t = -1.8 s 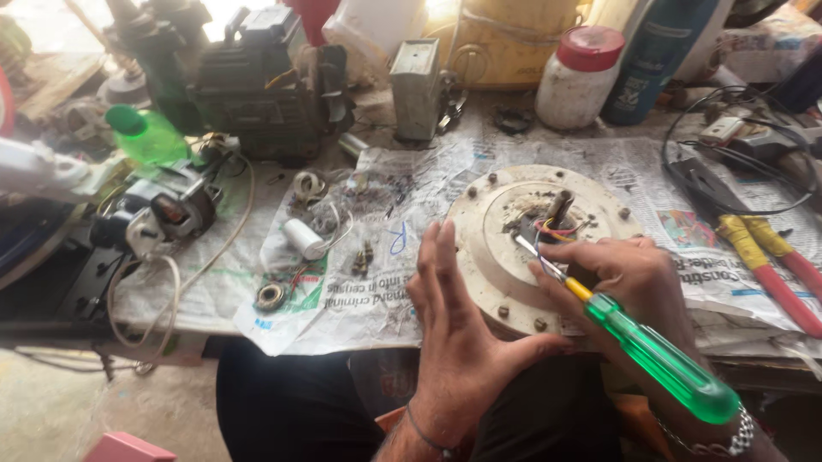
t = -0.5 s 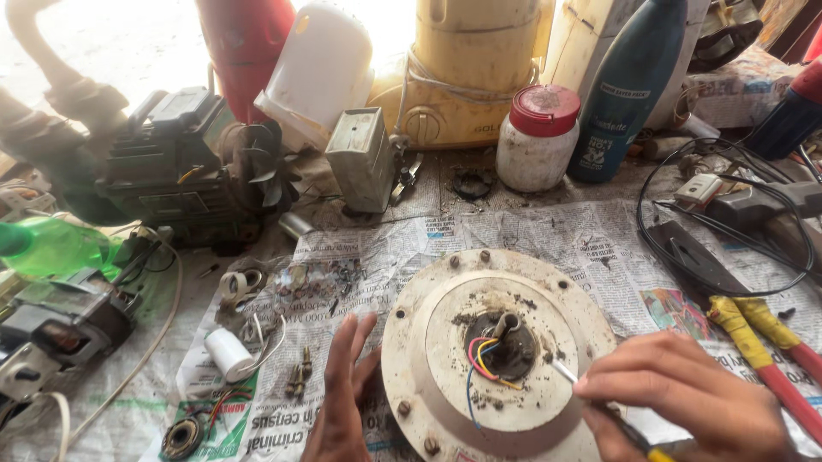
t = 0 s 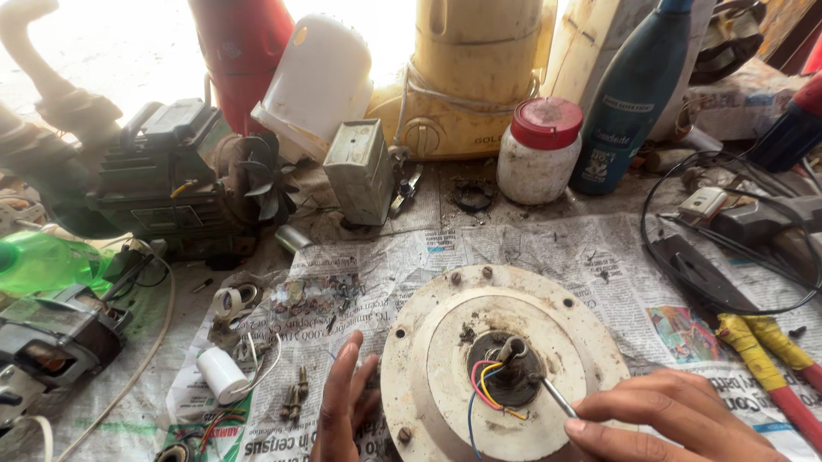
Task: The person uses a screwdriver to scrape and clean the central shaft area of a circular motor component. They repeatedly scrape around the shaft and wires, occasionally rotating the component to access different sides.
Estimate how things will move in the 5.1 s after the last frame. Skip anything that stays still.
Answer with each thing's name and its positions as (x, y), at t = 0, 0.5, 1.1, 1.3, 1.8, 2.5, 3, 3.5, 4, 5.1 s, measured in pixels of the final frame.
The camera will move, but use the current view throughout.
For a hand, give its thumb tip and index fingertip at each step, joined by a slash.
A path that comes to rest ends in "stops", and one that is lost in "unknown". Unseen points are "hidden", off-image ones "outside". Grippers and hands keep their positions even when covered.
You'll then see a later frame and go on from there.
green-handled screwdriver: (565, 406) (562, 403) (558, 413) outside outside outside outside outside outside outside
round cream fan motor housing: (503, 372) (505, 372) (504, 373) (504, 375) (501, 391) outside outside outside outside outside
left hand: (385, 426)/(351, 350) (377, 434)/(353, 351) (371, 428)/(354, 356) (373, 435)/(356, 359) outside/(347, 366) (565, 430)/(537, 396) (546, 424)/(543, 407) (552, 421)/(535, 405) (556, 423)/(520, 424) (562, 422)/(510, 427)
right hand: outside/(581, 430) outside/(566, 427) (583, 437)/(570, 409) (564, 406)/(572, 377) (565, 428)/(579, 424) (577, 453)/(591, 451) outside outside outside outside

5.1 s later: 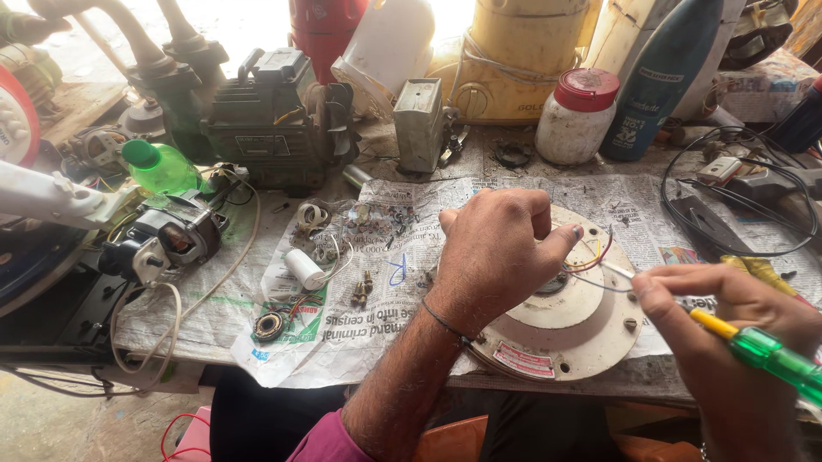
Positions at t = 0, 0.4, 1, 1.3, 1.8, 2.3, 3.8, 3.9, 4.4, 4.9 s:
green-handled screwdriver: (738, 340) (720, 397) (686, 330) (681, 335) (672, 354) (695, 356) (648, 368) (648, 368) (717, 362) (687, 380)
left hand: (578, 235)/(541, 246) (580, 236)/(541, 251) (581, 240)/(543, 252) (581, 238)/(543, 251) (582, 236)/(543, 251) (587, 238)/(542, 251) (541, 389)/(482, 336) (541, 388)/(482, 337) (542, 392)/(484, 341) (540, 398)/(483, 335)
right hand: (650, 277)/(658, 284) (620, 328)/(635, 328) (590, 292)/(592, 287) (579, 297)/(582, 290) (574, 297)/(582, 295) (597, 298)/(604, 300) (595, 307)/(604, 292) (592, 315)/(597, 296) (612, 310)/(619, 294) (612, 318)/(617, 308)

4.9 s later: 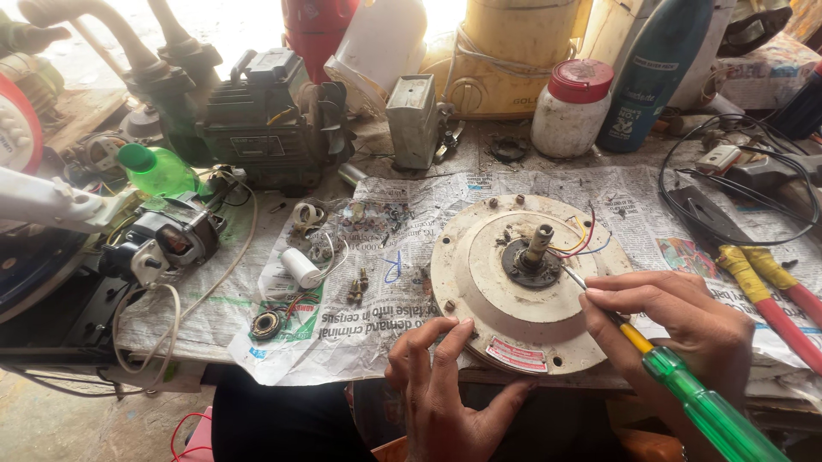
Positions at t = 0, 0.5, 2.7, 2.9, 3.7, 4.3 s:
green-handled screwdriver: (668, 367) (653, 379) (612, 298) (620, 294) (728, 312) (687, 331)
right hand: (594, 307)/(599, 296) (582, 315)/(584, 304) (617, 298)/(637, 296) (617, 291)/(636, 285) (617, 301)/(630, 293) (601, 296)/(612, 294)

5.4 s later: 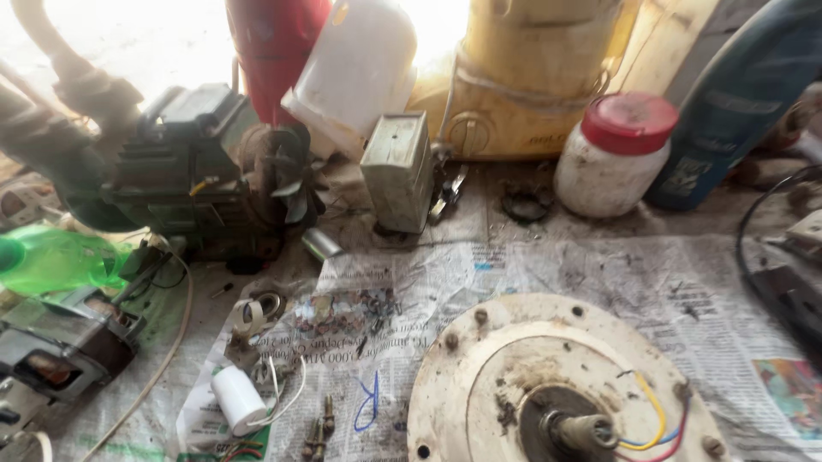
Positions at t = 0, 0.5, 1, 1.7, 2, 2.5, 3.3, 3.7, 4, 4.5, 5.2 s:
round cream fan motor housing: hidden hidden (551, 430) (566, 452) (565, 450) outside outside outside outside outside outside

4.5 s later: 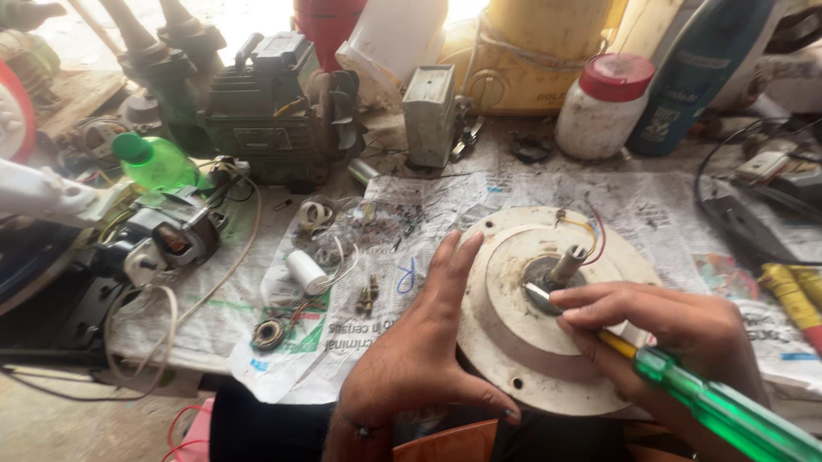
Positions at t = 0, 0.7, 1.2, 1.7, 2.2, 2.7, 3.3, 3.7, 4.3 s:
green-handled screwdriver: (658, 368) (631, 406) (635, 405) (644, 411) (622, 391) (633, 403) (643, 415) (626, 377) (676, 364)
left hand: (513, 426)/(476, 231) (567, 435)/(475, 245) (624, 411)/(475, 285) (628, 420)/(474, 286) (628, 429)/(477, 289) (627, 423)/(480, 291) (565, 428)/(514, 341) (578, 428)/(461, 275) (614, 434)/(481, 274)
right hand: (576, 336)/(576, 319) (568, 353)/(576, 342) (570, 349)/(577, 337) (571, 366)/(576, 350) (586, 376)/(579, 342) (566, 352)/(568, 328) (561, 349)/(564, 327) (571, 340)/(576, 314) (581, 331)/(582, 309)

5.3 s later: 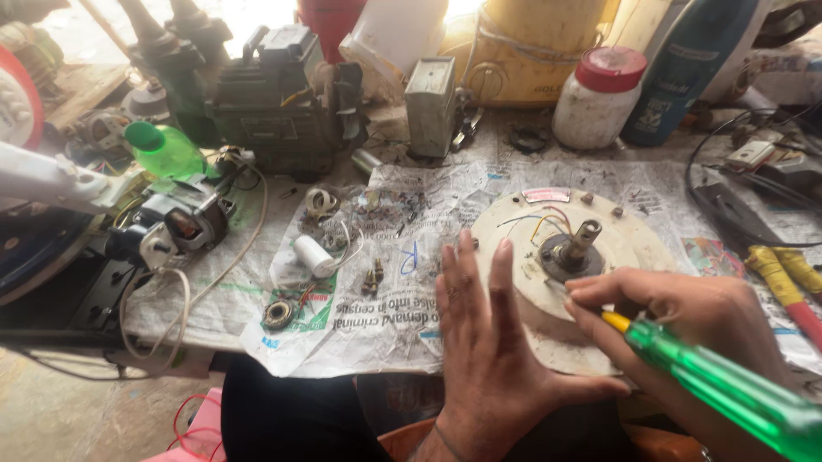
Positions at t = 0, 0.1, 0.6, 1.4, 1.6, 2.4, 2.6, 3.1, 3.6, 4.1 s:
green-handled screwdriver: (661, 344) (634, 337) (673, 344) (671, 357) (654, 342) (665, 330) (669, 339) (802, 282) (785, 252) outside
round cream fan motor housing: (569, 272) (570, 271) (571, 273) (571, 271) (565, 270) (565, 269) (565, 269) (585, 265) (590, 275) (590, 278)
left hand: (620, 388)/(497, 245) (636, 378)/(513, 253) (606, 394)/(498, 290) (585, 389)/(481, 271) (578, 390)/(489, 285) (601, 417)/(520, 338) (593, 410)/(516, 330) (592, 240)/(582, 194) (610, 229)/(604, 231) (598, 229)/(617, 223)
right hand: (563, 306)/(564, 275) (566, 303)/(566, 273) (573, 305)/(572, 277) (580, 329)/(578, 302) (589, 321)/(587, 298) (584, 293)/(583, 271) (591, 298)/(594, 275) (685, 261)/(695, 253) (711, 244)/(734, 231) (748, 250)/(754, 239)

